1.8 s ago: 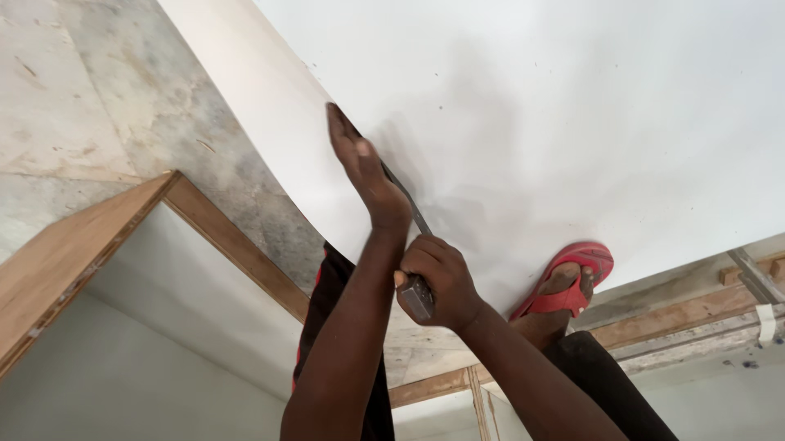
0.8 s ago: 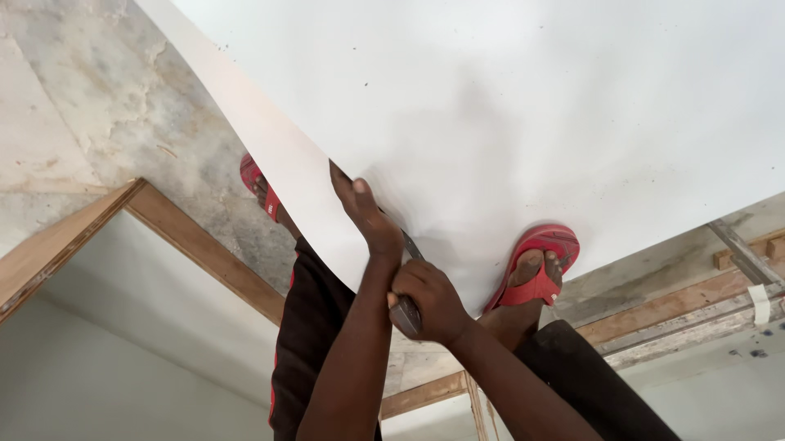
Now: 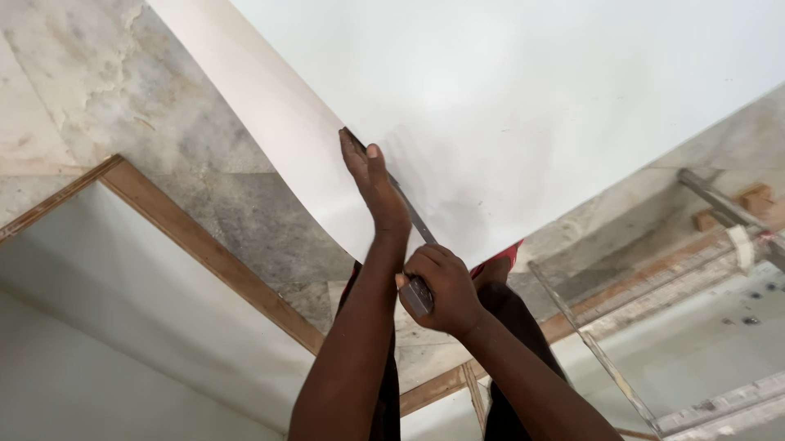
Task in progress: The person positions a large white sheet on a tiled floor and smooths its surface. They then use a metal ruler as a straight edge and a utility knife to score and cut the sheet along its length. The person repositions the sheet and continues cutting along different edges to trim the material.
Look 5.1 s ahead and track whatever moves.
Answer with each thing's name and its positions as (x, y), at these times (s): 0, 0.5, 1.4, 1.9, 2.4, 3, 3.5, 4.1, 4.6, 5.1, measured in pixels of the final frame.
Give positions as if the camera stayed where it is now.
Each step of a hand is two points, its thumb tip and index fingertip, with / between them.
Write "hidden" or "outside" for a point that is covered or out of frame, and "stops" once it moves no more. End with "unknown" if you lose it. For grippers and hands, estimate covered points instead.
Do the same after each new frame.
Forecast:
metal try square ruler: (418, 225) (435, 225) (475, 252) (486, 268) (493, 280) (508, 314) (571, 287) (625, 271) (625, 253) (488, 322)
large white laminate sheet: (454, 104) (460, 144) (480, 175) (484, 184) (496, 184) (474, 175) (533, 150) (583, 123) (588, 99) (538, 168)
left hand: (371, 147)/(344, 135) (383, 156)/(352, 136) (431, 194)/(390, 175) (452, 224)/(413, 200) (457, 239)/(421, 214) (518, 216)/(534, 189) (549, 222)/(564, 197) (556, 216)/(566, 187) (640, 154)/(659, 122) (576, 180)/(594, 151)
right hand: (398, 281)/(413, 278) (416, 269)/(428, 263) (458, 292)/(468, 289) (477, 316)/(487, 313) (488, 325)/(497, 322) (520, 326)/(521, 331) (564, 331)/(559, 329) (621, 282)/(614, 288) (614, 292)/(605, 284) (488, 339)/(485, 344)

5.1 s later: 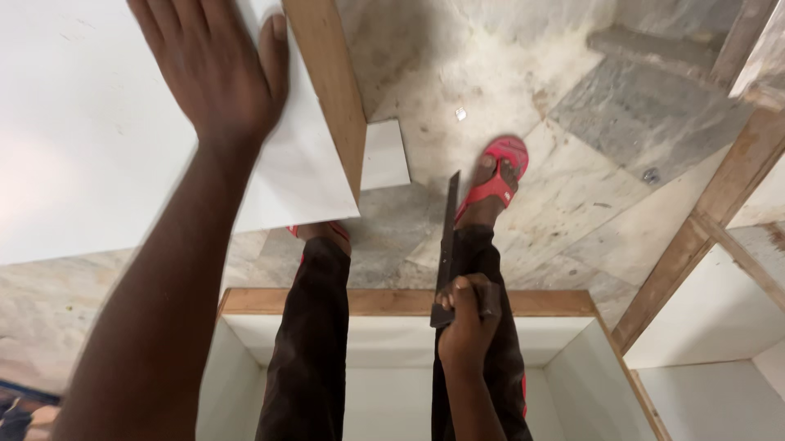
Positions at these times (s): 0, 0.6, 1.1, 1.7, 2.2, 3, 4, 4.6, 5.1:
metal try square ruler: (446, 260) (464, 241) (446, 228) (435, 224) (452, 228) (170, 318) (220, 285) (236, 266) (283, 252)
large white laminate sheet: (153, 129) (168, 124) (77, 93) (169, 135) (235, 107) (223, 86) (261, 97) (279, 104) (316, 86)
left hand: (273, 8)/outside (341, 182)/(297, 136) outside (254, 151)/(184, 131) (259, 280)/(275, 257) (164, 249)/(185, 191) (207, 259)/(210, 203) (220, 251)/(227, 202) (249, 225)/(274, 190)
right hand: (460, 282)/(458, 294) (464, 270)/(465, 284) (447, 259)/(448, 274) (446, 239)/(449, 249) (514, 369)/(515, 348) (208, 379)/(199, 381) (254, 358)/(251, 360) (272, 337)/(267, 336) (307, 313)/(304, 310)

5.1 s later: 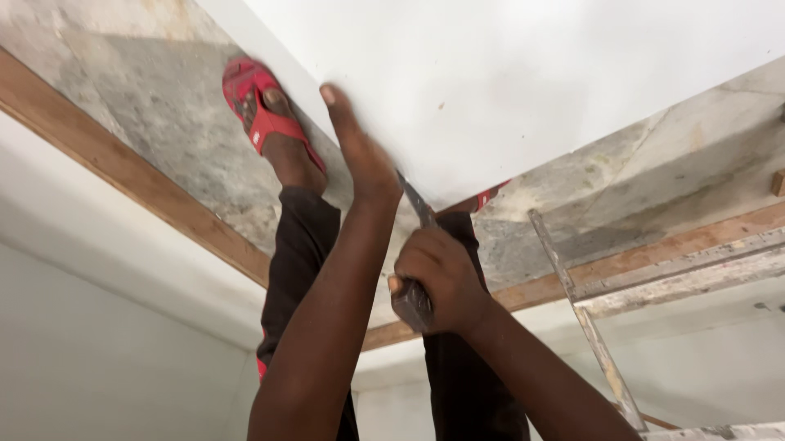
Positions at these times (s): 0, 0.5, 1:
metal try square ruler: (418, 206) (429, 210) (432, 215)
large white laminate sheet: (491, 76) (487, 75) (474, 72)
left hand: (323, 93)/(335, 68) (330, 119)/(351, 81) (354, 141)/(365, 101)
right hand: (389, 278)/(407, 281) (406, 300)/(421, 300) (414, 297)/(426, 295)

